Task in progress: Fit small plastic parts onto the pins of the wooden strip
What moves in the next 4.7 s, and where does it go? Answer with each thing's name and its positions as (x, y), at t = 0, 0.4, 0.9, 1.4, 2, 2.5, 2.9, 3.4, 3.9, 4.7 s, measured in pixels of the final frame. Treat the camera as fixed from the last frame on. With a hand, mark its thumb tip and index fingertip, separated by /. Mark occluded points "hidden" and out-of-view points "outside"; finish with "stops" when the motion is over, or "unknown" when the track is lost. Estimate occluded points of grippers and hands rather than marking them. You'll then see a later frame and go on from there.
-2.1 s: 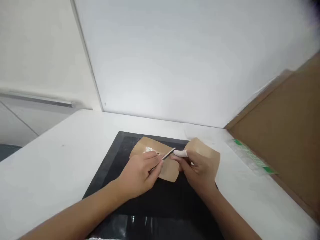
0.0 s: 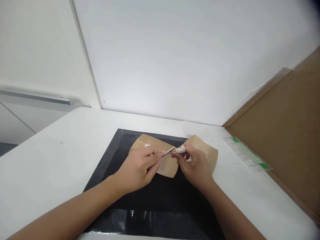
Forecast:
black nail file: (165, 155) (164, 154) (163, 153) (162, 153) stops
left hand: (160, 161)/(170, 156) (159, 160)/(169, 155) (157, 159)/(166, 153) (157, 157)/(165, 152) (155, 154)/(162, 149) stops
right hand: (171, 152)/(178, 158) (169, 152)/(175, 159) (191, 141)/(194, 145) (203, 149)/(200, 148) (206, 149)/(204, 148) (204, 141)/(208, 151) (194, 155)/(196, 150) (193, 157)/(197, 155) (204, 141)/(213, 148) (202, 142)/(208, 148)

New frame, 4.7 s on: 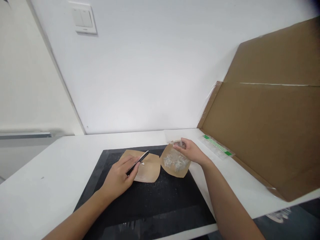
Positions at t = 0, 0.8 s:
right hand: (174, 144)/(181, 148) (177, 140)/(176, 142)

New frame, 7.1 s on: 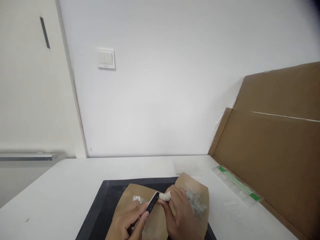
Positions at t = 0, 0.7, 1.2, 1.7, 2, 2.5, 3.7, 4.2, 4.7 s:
right hand: (165, 197)/(165, 202) (163, 198)/(165, 201) (163, 200)/(164, 206) (159, 200)/(162, 210) (160, 196)/(164, 206) (160, 199)/(166, 208) (163, 195)/(170, 205) (160, 197)/(168, 208) (160, 198)/(167, 211)

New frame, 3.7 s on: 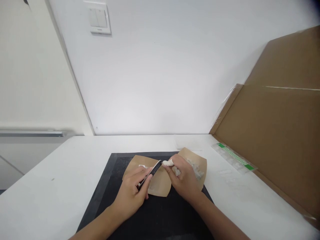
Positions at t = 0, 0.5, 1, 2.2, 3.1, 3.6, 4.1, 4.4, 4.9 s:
black nail file: (152, 173) (152, 172) (152, 173) (144, 165) (146, 164) (146, 164) (146, 165) (144, 164) (143, 162)
small translucent plastic part: (162, 165) (162, 165) (160, 167) (159, 165) (160, 167) (155, 172) (155, 173) (156, 171) (158, 171)
left hand: (151, 177)/(157, 168) (151, 177)/(157, 167) (151, 178)/(158, 168) (144, 169)/(146, 161) (146, 174)/(155, 167) (152, 176)/(157, 172) (151, 176)/(157, 173) (149, 174)/(155, 171) (148, 171)/(152, 170)
right hand: (167, 163)/(172, 171) (164, 164)/(171, 173) (163, 165)/(170, 175) (162, 166)/(161, 168) (160, 167)/(163, 170) (156, 174)/(161, 178) (156, 173)/(160, 178) (157, 171)/(162, 177) (158, 170)/(163, 175)

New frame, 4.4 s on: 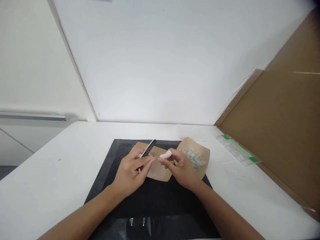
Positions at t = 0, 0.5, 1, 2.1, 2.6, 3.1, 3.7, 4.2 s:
black nail file: (147, 151) (146, 149) (145, 149) (142, 146) (141, 144) (147, 150) (155, 159) (153, 157)
left hand: (151, 160)/(158, 158) (150, 158)/(155, 157) (150, 158)/(153, 159) (146, 153)/(149, 155) (146, 152)/(141, 161) unknown
right hand: (160, 158)/(165, 164) (161, 157)/(165, 162) (161, 157)/(167, 162) (164, 156)/(173, 162) (163, 157)/(172, 163) (162, 158)/(170, 164) (164, 156)/(167, 164) (163, 156)/(165, 163)

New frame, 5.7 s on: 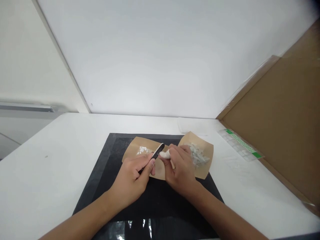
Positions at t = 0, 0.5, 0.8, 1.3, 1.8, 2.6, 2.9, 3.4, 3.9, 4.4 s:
black nail file: (154, 156) (155, 156) (156, 152) (153, 149) (152, 149) (149, 148) (146, 146) (143, 140) (143, 142) (145, 144)
small translucent plastic part: (159, 155) (162, 152) (167, 149) (175, 143) (171, 146) (169, 148) stops
left hand: (155, 161)/(153, 175) (155, 161)/(154, 174) (153, 161)/(159, 159) (149, 158)/(154, 159) (149, 157)/(153, 159) (148, 155)/(153, 150) (147, 154)/(151, 143) (141, 148)/(145, 137) (140, 149)/(143, 145) (141, 152)/(143, 153)
right hand: (166, 150)/(171, 161) (166, 150)/(171, 160) (170, 150)/(174, 157) (176, 143)/(182, 151) (172, 146)/(178, 153) (170, 148)/(179, 155) (169, 150)/(178, 158) stops

